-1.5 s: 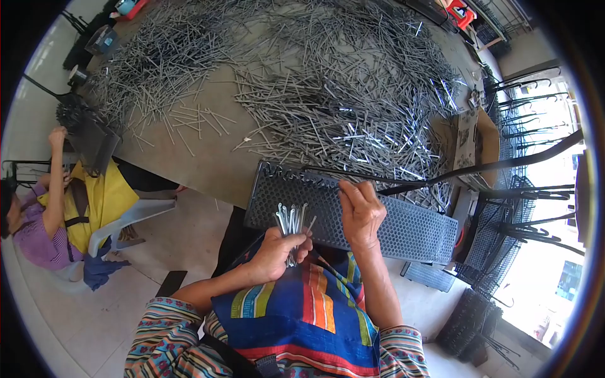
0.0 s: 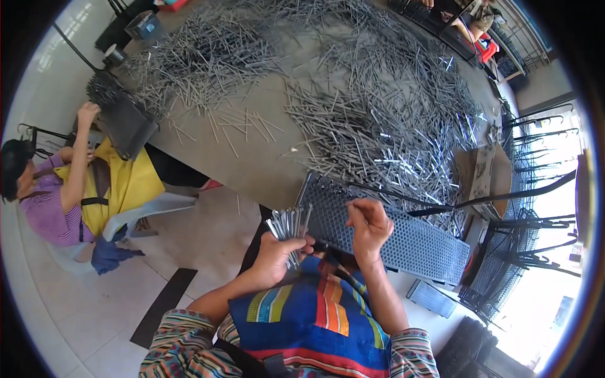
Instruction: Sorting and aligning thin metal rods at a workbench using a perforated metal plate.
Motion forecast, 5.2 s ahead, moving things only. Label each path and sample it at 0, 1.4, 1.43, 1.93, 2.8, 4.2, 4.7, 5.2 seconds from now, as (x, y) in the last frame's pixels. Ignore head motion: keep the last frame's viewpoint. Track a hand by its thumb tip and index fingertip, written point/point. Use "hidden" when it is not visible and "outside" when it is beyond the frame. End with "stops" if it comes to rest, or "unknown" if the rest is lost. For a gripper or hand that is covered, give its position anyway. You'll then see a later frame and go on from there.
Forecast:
bundle of thin metal rods: (289, 232) (288, 233) (289, 233) (285, 229) (285, 231) (293, 226) (301, 225) (295, 229)
thin metal rod: hidden (317, 226) (318, 225) (329, 191) hidden hidden hidden hidden
left hand: (304, 241)/(304, 232) (308, 240)/(309, 235) (308, 239)/(308, 235) (301, 235)/(302, 230) (300, 233)/(302, 228) (305, 233)/(310, 228) (315, 235)/(317, 233) (315, 237)/(318, 230)
right hand: (353, 207)/(355, 206) (316, 224)/(318, 215) (319, 223)/(321, 214) (339, 191)/(346, 183) (329, 194)/(327, 188) (335, 191)/(337, 190) (326, 215)/(326, 207) (322, 223)/(323, 217)

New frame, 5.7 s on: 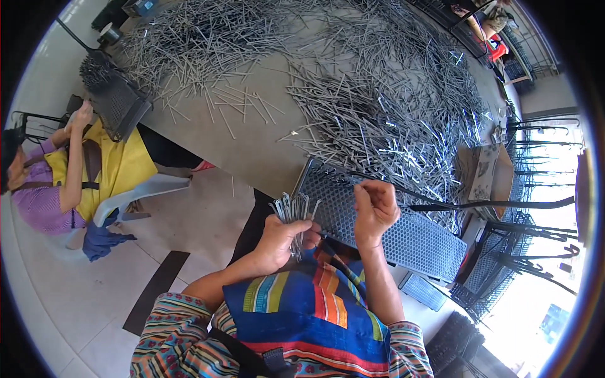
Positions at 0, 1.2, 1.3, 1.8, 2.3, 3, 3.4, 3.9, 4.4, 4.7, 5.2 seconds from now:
bundle of thin metal rods: (294, 215) (297, 212) (298, 212) (299, 213) (297, 214) (301, 215) (303, 216) (303, 215) (306, 215) stops
thin metal rod: hidden (345, 185) (340, 181) (332, 173) (332, 179) hidden hidden hidden hidden hidden hidden
thin metal rod: hidden hidden hidden hidden hidden (326, 218) (348, 183) (340, 180) hidden hidden hidden
thin metal rod: hidden hidden hidden hidden hidden hidden (322, 210) (323, 209) (345, 206) (347, 186) (345, 182)
left hand: (310, 225)/(312, 221) (312, 221)/(314, 213) (313, 221)/(315, 215) (312, 219)/(315, 215) (314, 221)/(314, 215) (320, 225)/(322, 220) (317, 222)/(319, 218) (318, 223)/(321, 217) stops
right hand: (360, 186)/(365, 186) (361, 184)/(366, 185) (355, 182)/(357, 184) (341, 181)/(341, 175) (338, 188)/(338, 180) (336, 204)/(337, 201) (365, 185)/(367, 185) (346, 186)/(347, 181) (360, 194)/(361, 191) (367, 185)/(369, 184) (351, 186)/(353, 183)

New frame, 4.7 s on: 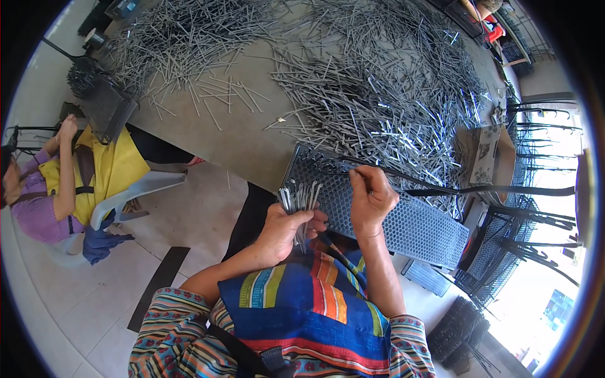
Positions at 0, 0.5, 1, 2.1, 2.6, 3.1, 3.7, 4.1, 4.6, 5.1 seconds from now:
bundle of thin metal rods: (300, 205) (298, 206) (295, 203) (301, 207) (302, 208) (307, 209) (310, 212) stops
thin metal rod: hidden hidden hidden hidden (321, 203) (329, 211) (350, 176) (341, 174) hidden hidden
thin metal rod: hidden hidden hidden hidden hidden hidden hidden (326, 208) (333, 212) (352, 181)
left hand: (312, 214)/(317, 208) (312, 213)/(314, 208) (310, 209)/(313, 205) (315, 215)/(319, 207) (316, 215)/(319, 213) (323, 221)/(324, 218) (322, 220)/(329, 215) (324, 219)/(329, 215) (330, 219)/(337, 215) (324, 218)/(330, 211)
right hand: (357, 170)/(360, 169) (340, 173)/(342, 169) (342, 184)/(335, 169) (370, 177)/(376, 179) (345, 176)/(346, 176) (342, 197)/(341, 196) (363, 176)/(366, 180) (345, 181)/(348, 178) (346, 196)/(347, 191) (373, 178)/(375, 179)

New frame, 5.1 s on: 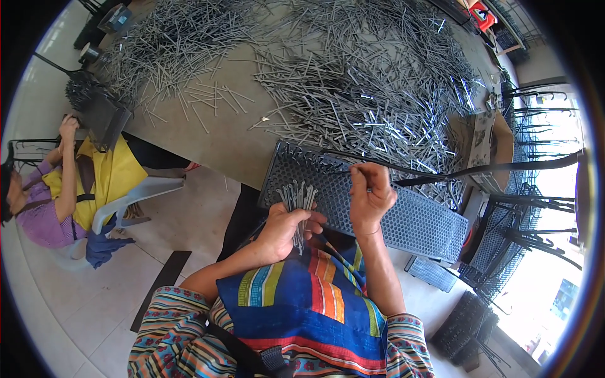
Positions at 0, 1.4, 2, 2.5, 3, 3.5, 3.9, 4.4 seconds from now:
bundle of thin metal rods: (299, 205) (301, 206) (309, 210) (315, 209) (314, 234) (318, 210) (327, 222) (319, 220)
thin metal rod: hidden hidden (329, 215) (362, 178) (368, 179) hidden hidden hidden
left hand: (310, 212)/(316, 205) (316, 213)/(320, 211) (325, 216)/(331, 213) (328, 219)/(333, 213) (324, 248)/(330, 245) (329, 221)/(335, 219) (339, 235)/(345, 233) (331, 234)/(338, 226)
right hand: (356, 169)/(358, 169) (347, 172)/(350, 172) (340, 209)/(341, 205) (384, 180)/(388, 181) (373, 180)/(377, 181) (356, 209)/(356, 204) (351, 223)/(352, 222) (377, 223)/(376, 221)

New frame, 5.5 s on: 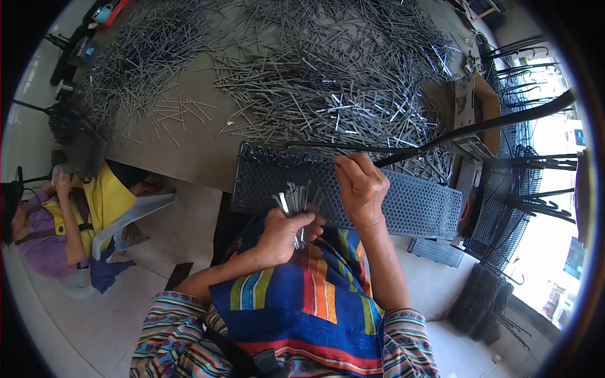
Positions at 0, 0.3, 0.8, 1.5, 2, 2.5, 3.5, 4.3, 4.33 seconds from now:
bundle of thin metal rods: (295, 207) (295, 208) (299, 206) (295, 208) (296, 210) (293, 212) (280, 204) stops
thin metal rod: hidden hidden (346, 196) (345, 168) (347, 169) hidden hidden hidden hidden
thin metal rod: hidden hidden hidden hidden hidden (313, 215) (307, 168) hidden hidden
left hand: (311, 215)/(315, 211) (311, 215)/(315, 212) (314, 211)/(319, 206) (311, 216)/(317, 212) (311, 218)/(316, 213) (306, 219)/(315, 213) (293, 213)/(298, 206) (299, 215)/(306, 209) (299, 214)/(305, 208)
right hand: (342, 167)/(341, 161) (344, 175)/(345, 169) (361, 181)/(364, 178) (367, 165)/(369, 164) (356, 171)/(358, 167) (319, 198)/(321, 192) (328, 166)/(327, 164) (322, 183)/(323, 180) (328, 181)/(330, 178)

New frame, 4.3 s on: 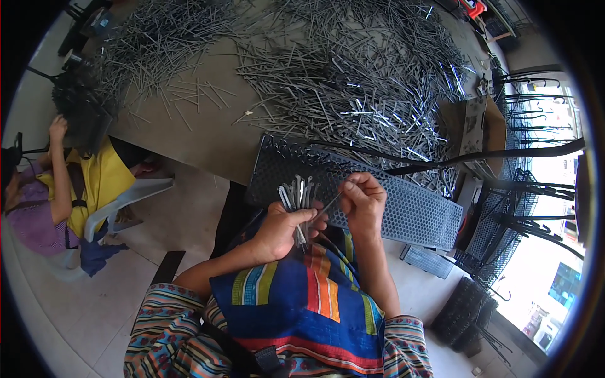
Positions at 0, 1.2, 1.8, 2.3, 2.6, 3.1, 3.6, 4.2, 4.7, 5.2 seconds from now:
bundle of thin metal rods: (300, 203) (303, 204) (303, 202) (302, 205) (303, 206) (311, 210) (307, 206) (306, 206) (307, 206) (316, 208)
thin metal rod: hidden (329, 217) (347, 172) (346, 171) (343, 167) hidden hidden hidden hidden hidden
thin metal rod: hidden hidden hidden (323, 198) (324, 200) (333, 216) (349, 173) hidden hidden hidden
thin metal rod: hidden hidden hidden hidden hidden hidden (324, 202) (327, 212) (352, 175) (356, 172)
left hand: (314, 213)/(320, 208) (318, 217)/(325, 211) (312, 214)/(318, 208) (312, 217)/(316, 215) (315, 215)/(318, 213) (322, 218)/(328, 218) (317, 218)/(324, 212) (320, 216)/(323, 213) (320, 215)/(325, 211) (328, 217)/(333, 211)
right hand: (346, 183)/(349, 181) (343, 195)/(345, 192) (368, 173)/(373, 174) (364, 172)/(368, 170) (351, 173)/(351, 168) (343, 199)/(344, 195) (369, 173)/(372, 173) (335, 203)/(335, 198) (373, 177)/(376, 175) (362, 178)/(362, 171)

